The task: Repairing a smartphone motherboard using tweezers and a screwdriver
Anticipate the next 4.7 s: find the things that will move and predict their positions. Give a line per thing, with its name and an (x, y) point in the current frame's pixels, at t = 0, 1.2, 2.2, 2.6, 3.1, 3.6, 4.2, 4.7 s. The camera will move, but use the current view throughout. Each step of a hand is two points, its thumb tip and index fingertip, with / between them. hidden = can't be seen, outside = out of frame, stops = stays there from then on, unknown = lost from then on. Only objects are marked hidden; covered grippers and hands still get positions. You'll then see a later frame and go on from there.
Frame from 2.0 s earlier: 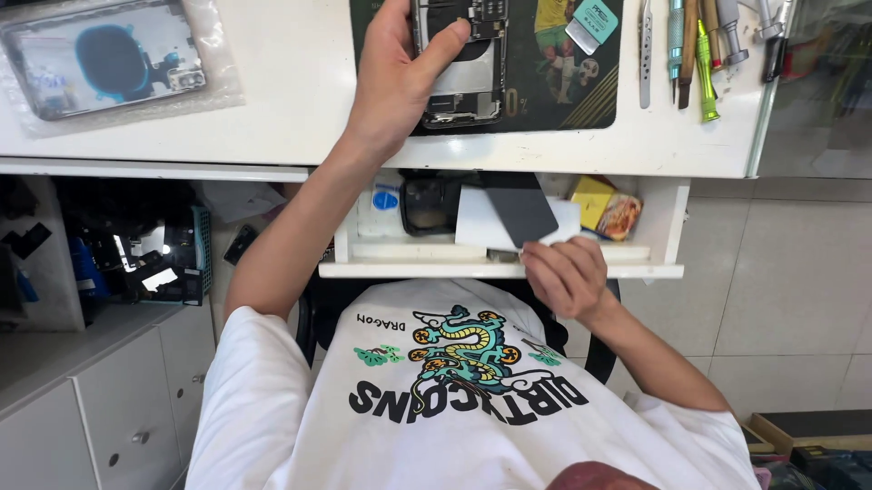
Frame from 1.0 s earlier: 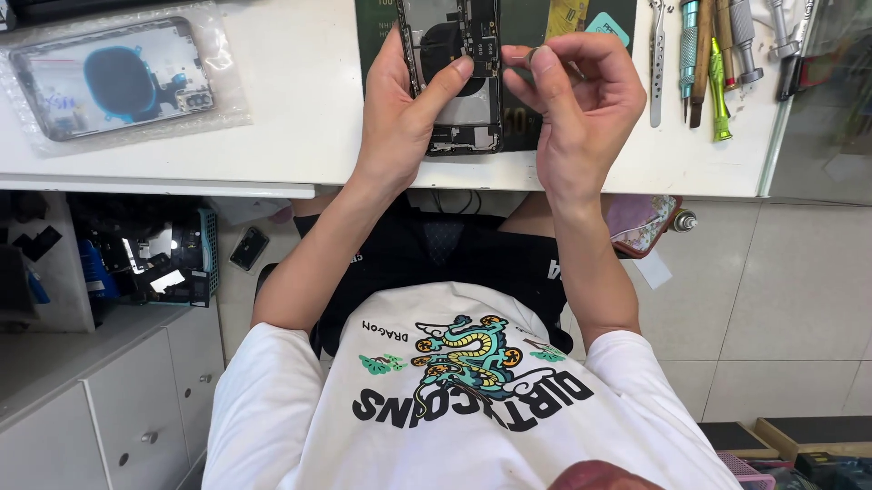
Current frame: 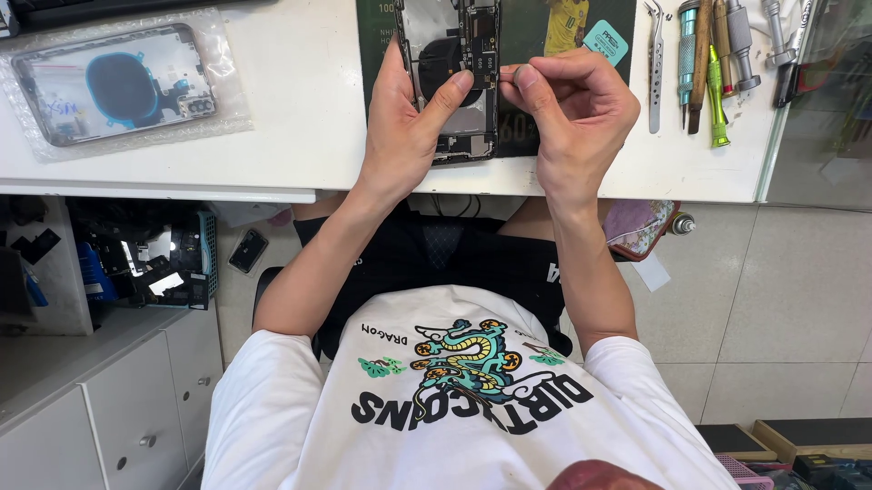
left hand: (469, 72)/(453, 29) (473, 77)/(450, 31) (492, 69)/(464, 48) (493, 72)/(464, 49) (492, 70)/(463, 53) (492, 69)/(464, 45) (494, 76)/(459, 41) (480, 78)/(462, 46)
right hand: (523, 68)/(533, 73) (521, 73)/(529, 73) (522, 77)/(532, 76) (522, 78)/(531, 80) (518, 74)/(530, 78) (522, 71)/(530, 66) (535, 64)/(539, 61) (524, 92)/(538, 81)

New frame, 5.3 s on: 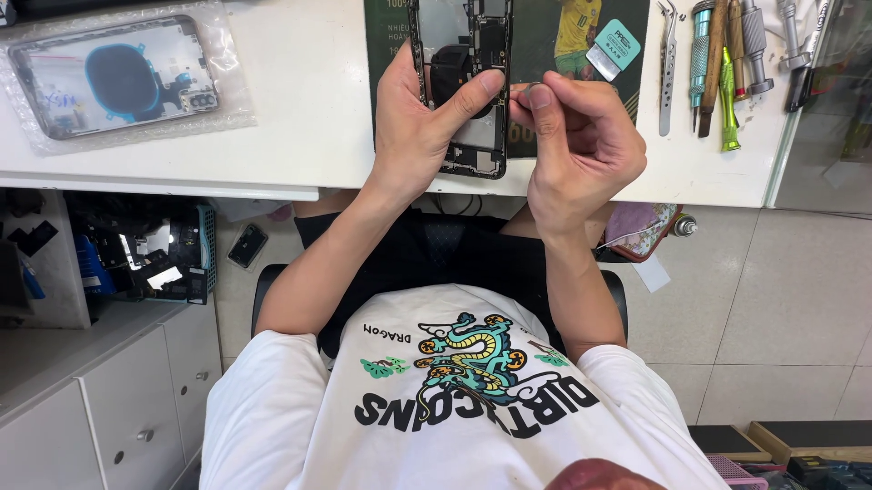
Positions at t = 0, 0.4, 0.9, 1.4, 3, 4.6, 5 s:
opened smartphone chassis with motherboard: (462, 84) (462, 81) (468, 80) (473, 73) (472, 70) (475, 68) (480, 68)
thin metal SIM ejector pin: (520, 93) (523, 91) (527, 91) (553, 81) (525, 72) hidden hidden
right hand: (541, 90)/(546, 83) (539, 86)/(542, 83) (543, 81)/(540, 86) (561, 70)/(553, 63) (533, 63)/(531, 63) unknown

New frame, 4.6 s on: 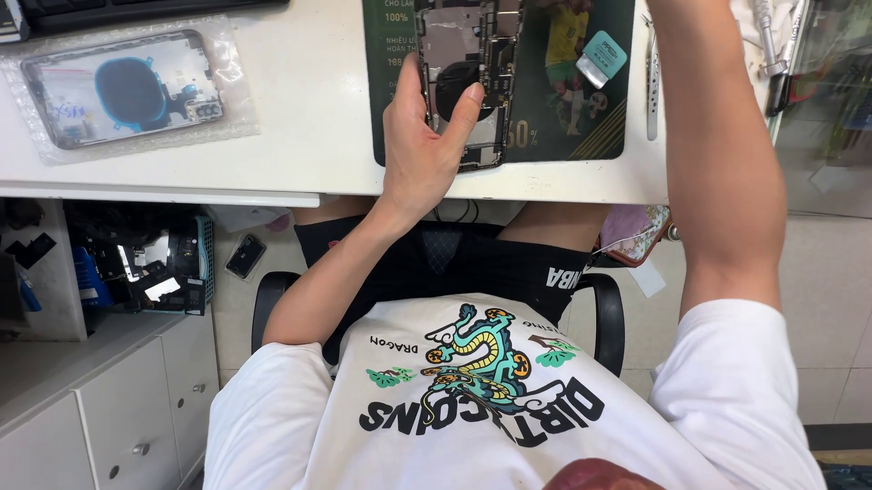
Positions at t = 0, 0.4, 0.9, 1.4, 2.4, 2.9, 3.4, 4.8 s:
opened smartphone chassis with motherboard: (466, 79) (472, 79) (456, 73) (486, 83) (495, 91) (501, 101) (497, 91) (500, 89)
left hand: (478, 84)/(462, 56) (477, 88)/(462, 65) (461, 81)/(452, 44) (476, 110)/(473, 108) (501, 134)/(483, 91) (460, 191)/(469, 145) (465, 147)/(461, 34) (500, 82)/(476, 58)

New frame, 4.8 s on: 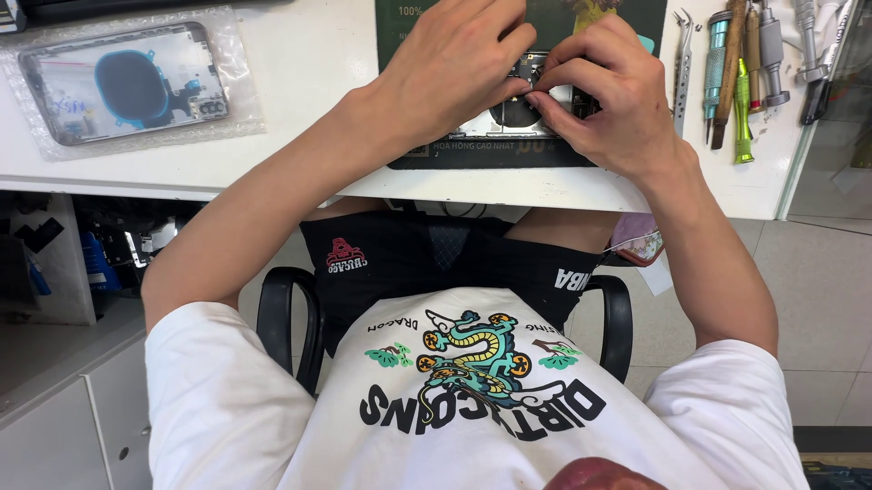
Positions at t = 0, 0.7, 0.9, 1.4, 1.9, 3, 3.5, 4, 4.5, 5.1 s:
left hand: (519, 83)/(495, 59) (502, 51)/(504, 72) (508, 51)/(503, 75) (516, 63)/(512, 61) (522, 62)/(518, 53) (520, 63)/(529, 47) (524, 57)/(510, 61) (477, 106)/(489, 28) (466, 140)/(445, 20) (467, 141)/(442, 23)
right hand: (526, 82)/(547, 88) (542, 77)/(549, 79) (547, 76)/(550, 79) (548, 77)/(549, 76) (550, 77)/(551, 80) (540, 85)/(549, 81) (548, 77)/(555, 81) (542, 75)/(549, 79) (488, 78)/(494, 76) (480, 91)/(492, 89)

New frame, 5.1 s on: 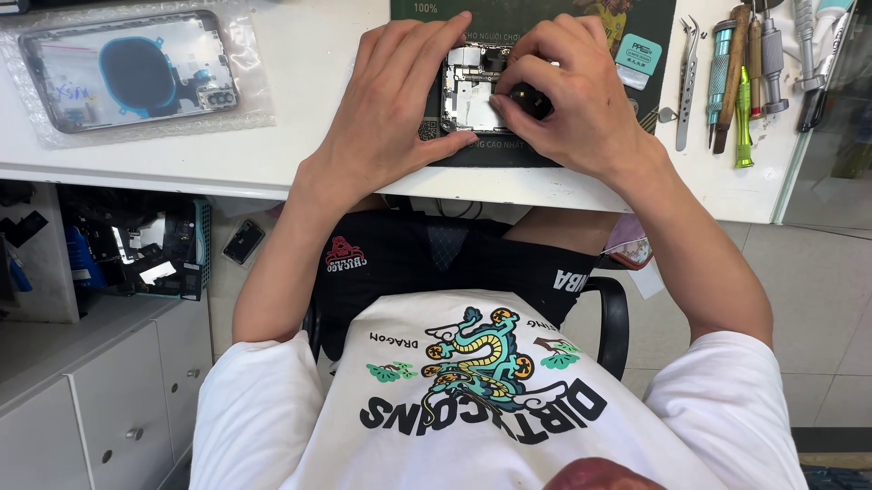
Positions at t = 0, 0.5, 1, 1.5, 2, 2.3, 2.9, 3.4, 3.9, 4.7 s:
left hand: (478, 139)/(463, 20) (478, 139)/(453, 8) (478, 139)/(448, 7) stops
right hand: (494, 90)/(506, 88) (470, 54)/(476, 60) (460, 54)/(469, 66) (462, 53)/(469, 64) (458, 61)/(470, 56) (457, 56)/(469, 56) (457, 51)/(473, 54) (463, 74)/(474, 80) (467, 65)/(471, 83) (461, 76)/(456, 80)

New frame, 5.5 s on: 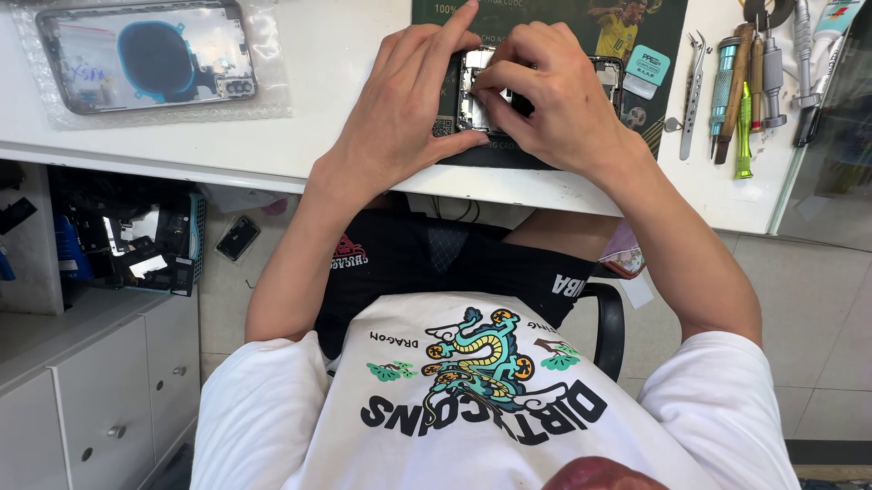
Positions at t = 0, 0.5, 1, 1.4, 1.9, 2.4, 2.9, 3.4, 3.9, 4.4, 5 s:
left hand: (489, 147)/(469, 11) (492, 149)/(470, 12) (493, 149)/(468, 12) (490, 150)/(469, 12) (478, 95)/(475, 59) (478, 70)/(460, 68) (484, 73)/(458, 67) (480, 56)/(458, 70) (487, 87)/(476, 63) (478, 57)/(451, 72) (462, 47)/(451, 72)
right hand: (482, 83)/(480, 88) (492, 70)/(496, 88) (495, 63)/(498, 80) (494, 67)/(498, 81) (535, 67)/(541, 60) (535, 60)/(536, 54) (542, 54)/(540, 55) (539, 58)/(537, 58) (512, 68)/(520, 53) (520, 49)/(513, 46) (523, 52)/(517, 46)

